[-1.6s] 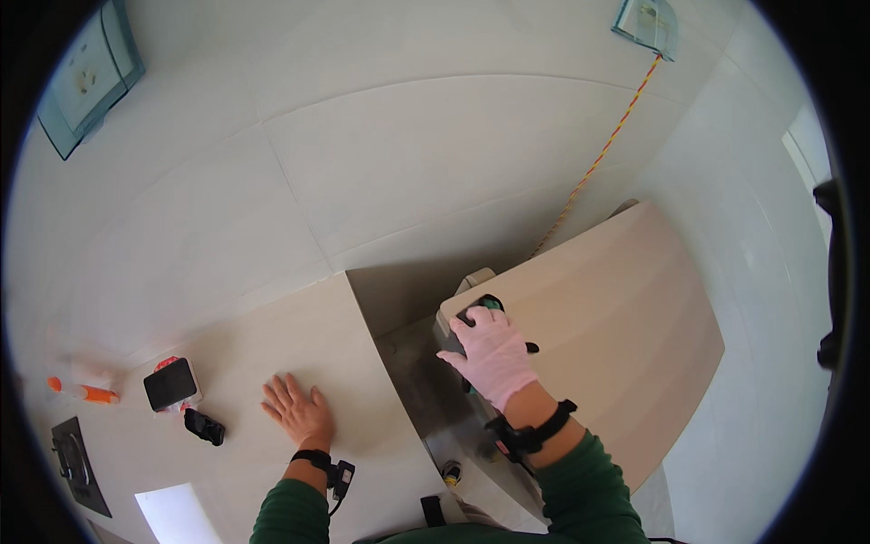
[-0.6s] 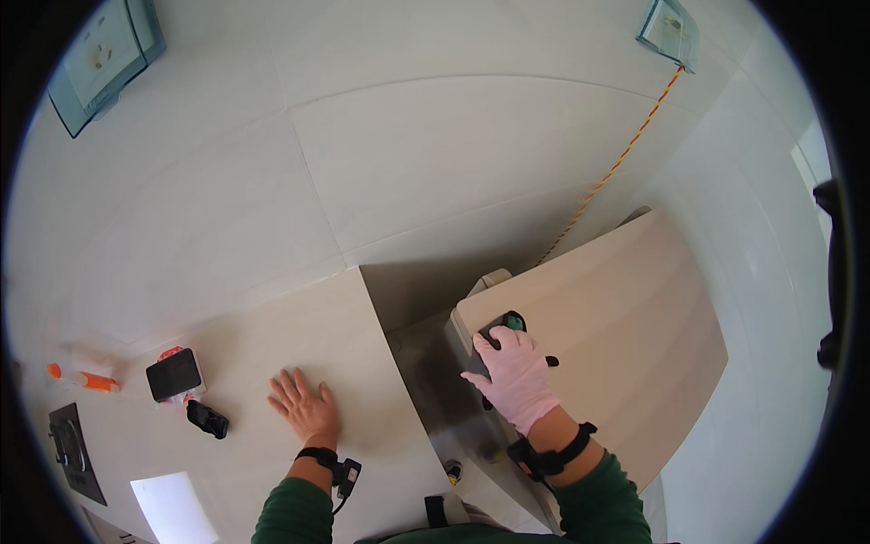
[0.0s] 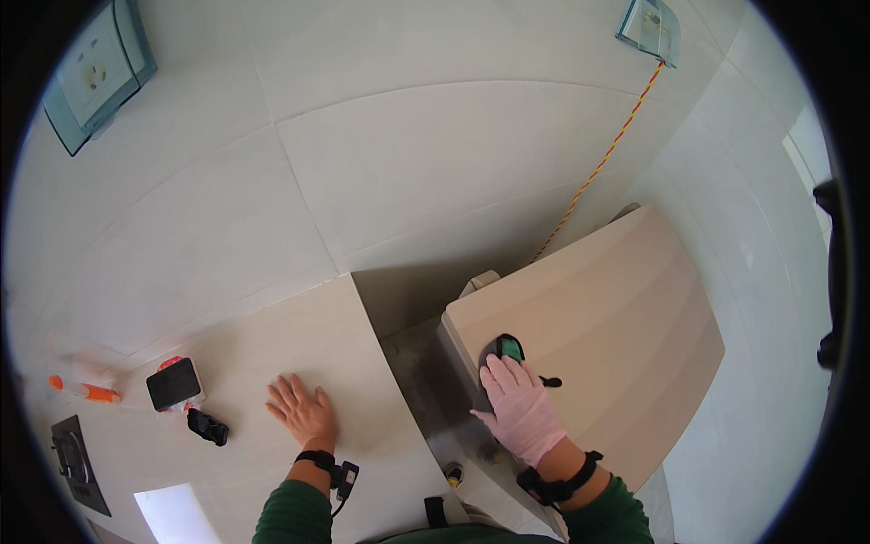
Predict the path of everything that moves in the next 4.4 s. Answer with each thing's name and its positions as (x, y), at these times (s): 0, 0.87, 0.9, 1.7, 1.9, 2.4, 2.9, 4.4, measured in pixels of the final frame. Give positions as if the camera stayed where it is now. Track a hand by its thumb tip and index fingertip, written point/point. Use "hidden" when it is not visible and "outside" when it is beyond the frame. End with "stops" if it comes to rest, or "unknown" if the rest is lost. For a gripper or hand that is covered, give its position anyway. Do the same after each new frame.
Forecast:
gray and green cleaning pad: (504, 374) (472, 318) (473, 319) (504, 346) (544, 390) (542, 385) stops
right hand: (474, 408)/(483, 366) (445, 350)/(458, 312) (444, 347)/(457, 311) (472, 374)/(486, 337) (514, 417)/(530, 381) (509, 412)/(528, 374) stops

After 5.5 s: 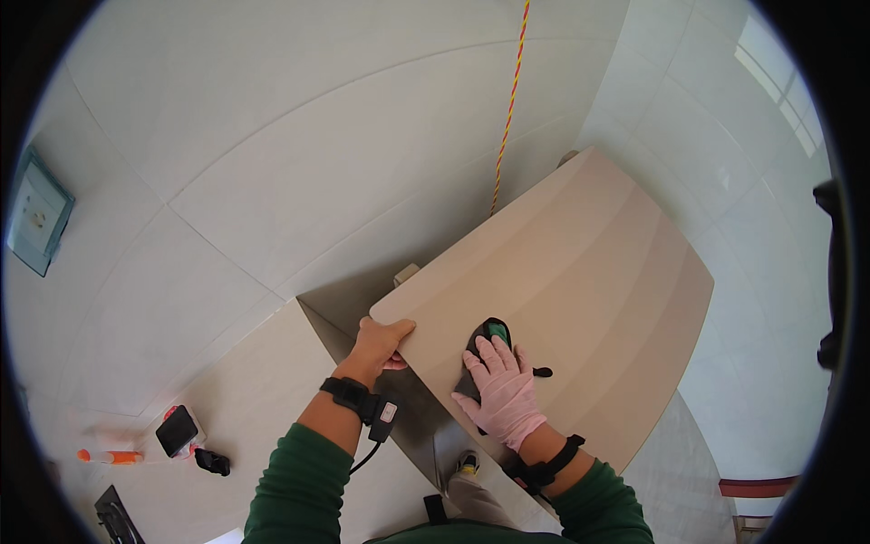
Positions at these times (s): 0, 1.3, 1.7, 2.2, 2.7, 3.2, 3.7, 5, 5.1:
gray and green cleaning pad: (488, 359) (450, 373) (393, 314) (399, 315) (465, 340) (593, 415) (487, 292) (508, 413) (489, 400)
left hand: (410, 324)/(399, 329) (325, 423)/(302, 405) (326, 423)/(303, 405) (328, 425)/(305, 407) (325, 420)/(302, 403) stops
right hand: (459, 394)/(470, 354) (433, 414)/(428, 373) (377, 348)/(374, 309) (386, 352)/(379, 312) (438, 371)/(449, 328) (566, 426)/(591, 394) (454, 299)/(471, 266) (481, 422)/(480, 412) (459, 406)/(460, 396)

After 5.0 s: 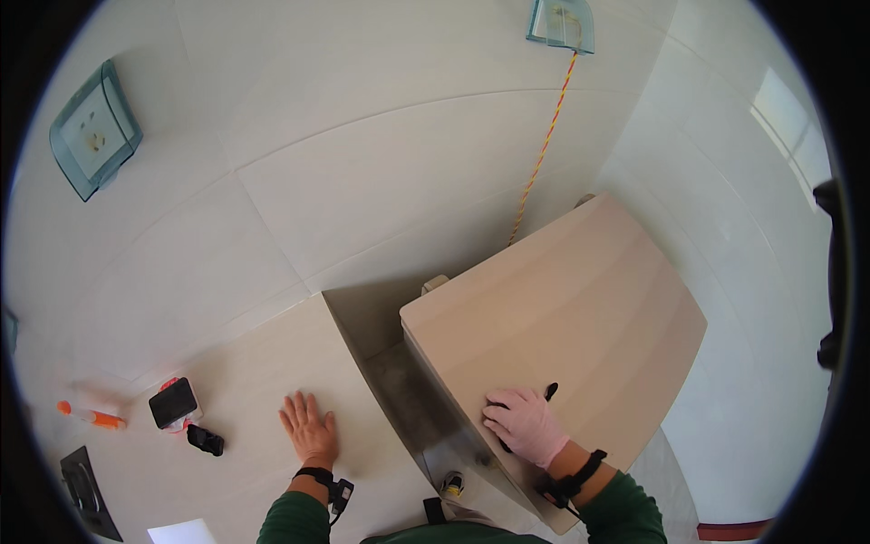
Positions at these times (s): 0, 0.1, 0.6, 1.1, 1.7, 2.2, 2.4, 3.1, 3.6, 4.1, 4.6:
gray and green cleaning pad: (515, 419) (498, 406) (437, 327) (433, 332) (448, 358) (501, 275) (510, 274) (596, 324) (464, 393) (496, 362) (483, 392)
right hand: (489, 426)/(489, 417) (470, 409)/(472, 399) (405, 326)/(416, 322) (402, 333)/(413, 330) (417, 359)/(428, 353) (477, 257)/(486, 260) (492, 248)/(503, 256) (588, 299)/(590, 302) (435, 387)/(444, 383) (467, 352)/(473, 350) (453, 391)/(460, 386)

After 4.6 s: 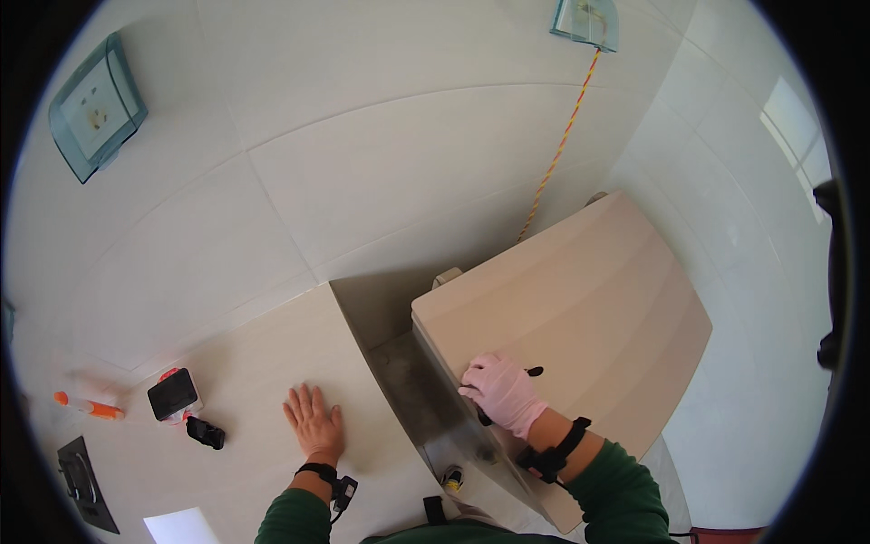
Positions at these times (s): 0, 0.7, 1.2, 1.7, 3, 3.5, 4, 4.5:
gray and green cleaning pad: (493, 389) (459, 344) (506, 420) (498, 414) (454, 342) (461, 328) (480, 379) (550, 509)
right hand: (464, 387)/(470, 382) (430, 344)/(439, 342) (476, 419)/(479, 408) (465, 405)/(467, 387) (424, 339)/(432, 329) (431, 324)/(440, 317) (448, 382)/(455, 372) (523, 505)/(531, 503)

